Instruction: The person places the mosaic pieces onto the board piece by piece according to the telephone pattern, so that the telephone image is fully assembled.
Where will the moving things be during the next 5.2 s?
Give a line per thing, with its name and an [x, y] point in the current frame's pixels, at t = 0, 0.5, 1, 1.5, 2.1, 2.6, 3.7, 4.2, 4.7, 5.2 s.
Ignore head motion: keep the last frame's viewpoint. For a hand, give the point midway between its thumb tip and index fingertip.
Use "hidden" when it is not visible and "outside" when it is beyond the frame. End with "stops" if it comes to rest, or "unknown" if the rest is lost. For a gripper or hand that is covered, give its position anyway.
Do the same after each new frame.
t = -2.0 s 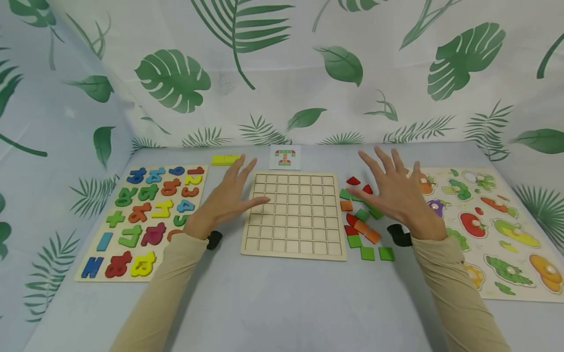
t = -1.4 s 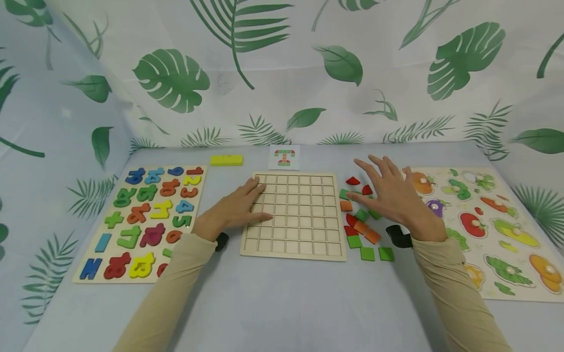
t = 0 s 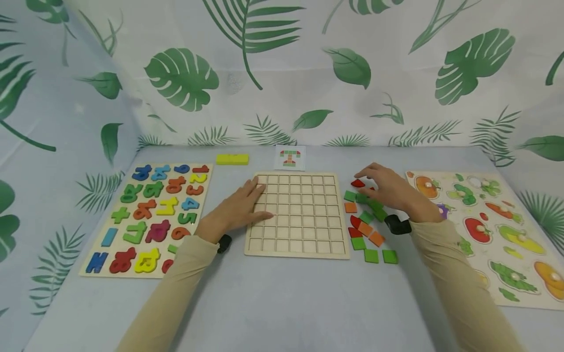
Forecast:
red quarter-circle tile: [358, 184] [358, 183] [357, 186] [358, 186] [357, 185] [354, 181] [329, 181] [323, 183] [319, 186] [318, 188]
right hand: [366, 185] [365, 187] [365, 188] [366, 188] [364, 188] [358, 185] [335, 184] [330, 186] [327, 184] [325, 187]

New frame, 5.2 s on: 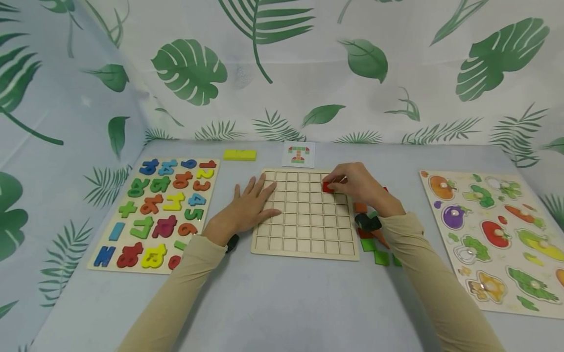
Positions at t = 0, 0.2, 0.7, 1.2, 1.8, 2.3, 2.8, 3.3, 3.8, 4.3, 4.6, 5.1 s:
green square tile: [372, 198] [372, 198] [372, 198] [372, 198] [372, 198] [372, 198] [372, 198] [371, 197] [372, 195] [372, 195] [372, 195] [341, 182]
right hand: [335, 185] [335, 184] [334, 184] [334, 185] [346, 185] [376, 185] [380, 197] [380, 197] [380, 197] [380, 197] [379, 195] [349, 185]

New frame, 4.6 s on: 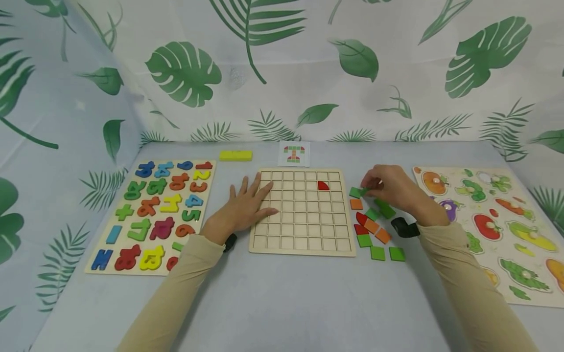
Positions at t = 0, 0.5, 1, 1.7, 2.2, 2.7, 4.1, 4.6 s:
green square tile: [367, 192] [336, 180] [312, 184] stops
right hand: [373, 192] [344, 183] [320, 182] [320, 183] [319, 183] [319, 183] [357, 187] [364, 193]

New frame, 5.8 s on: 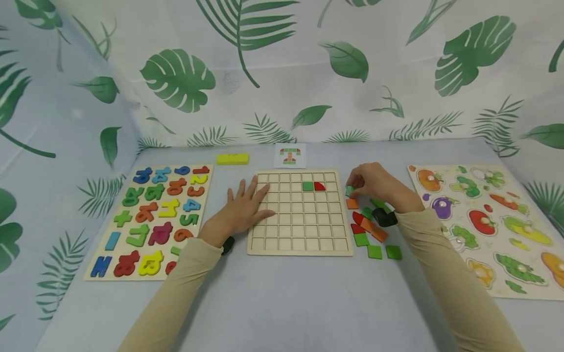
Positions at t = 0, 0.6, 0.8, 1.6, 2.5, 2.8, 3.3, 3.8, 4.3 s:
green square tile: [350, 191] [345, 182] [330, 174] [301, 182] [296, 186] stops
right hand: [359, 193] [352, 183] [339, 177] [307, 181] [303, 184] stops

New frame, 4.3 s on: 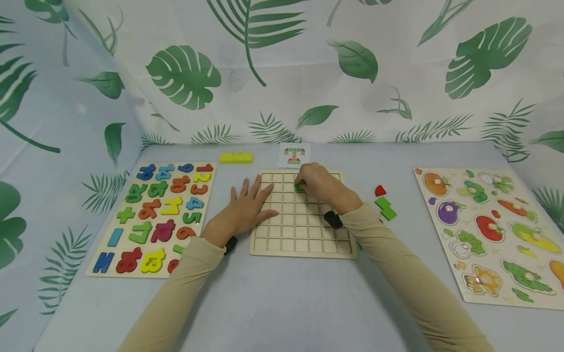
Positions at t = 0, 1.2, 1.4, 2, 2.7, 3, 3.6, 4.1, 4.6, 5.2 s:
green square tile: [373, 216] [373, 216] [373, 216] [372, 215] [371, 213] [371, 211] [368, 208] [367, 208] [366, 206] [340, 185]
right hand: [306, 186] [364, 175] [381, 184] [377, 216] [378, 217] [379, 213] [375, 210] [374, 210] [374, 207] [348, 186]

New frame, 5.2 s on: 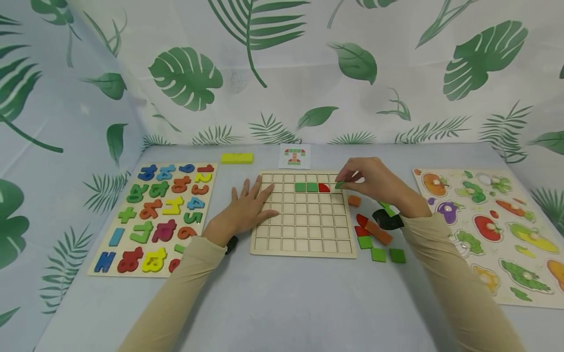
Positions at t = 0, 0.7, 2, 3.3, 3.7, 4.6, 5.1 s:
green square tile: [340, 185] [298, 182] [288, 187] stops
right hand: [348, 186] [305, 183] [296, 185] [295, 185] [295, 185] [295, 188] [343, 180]

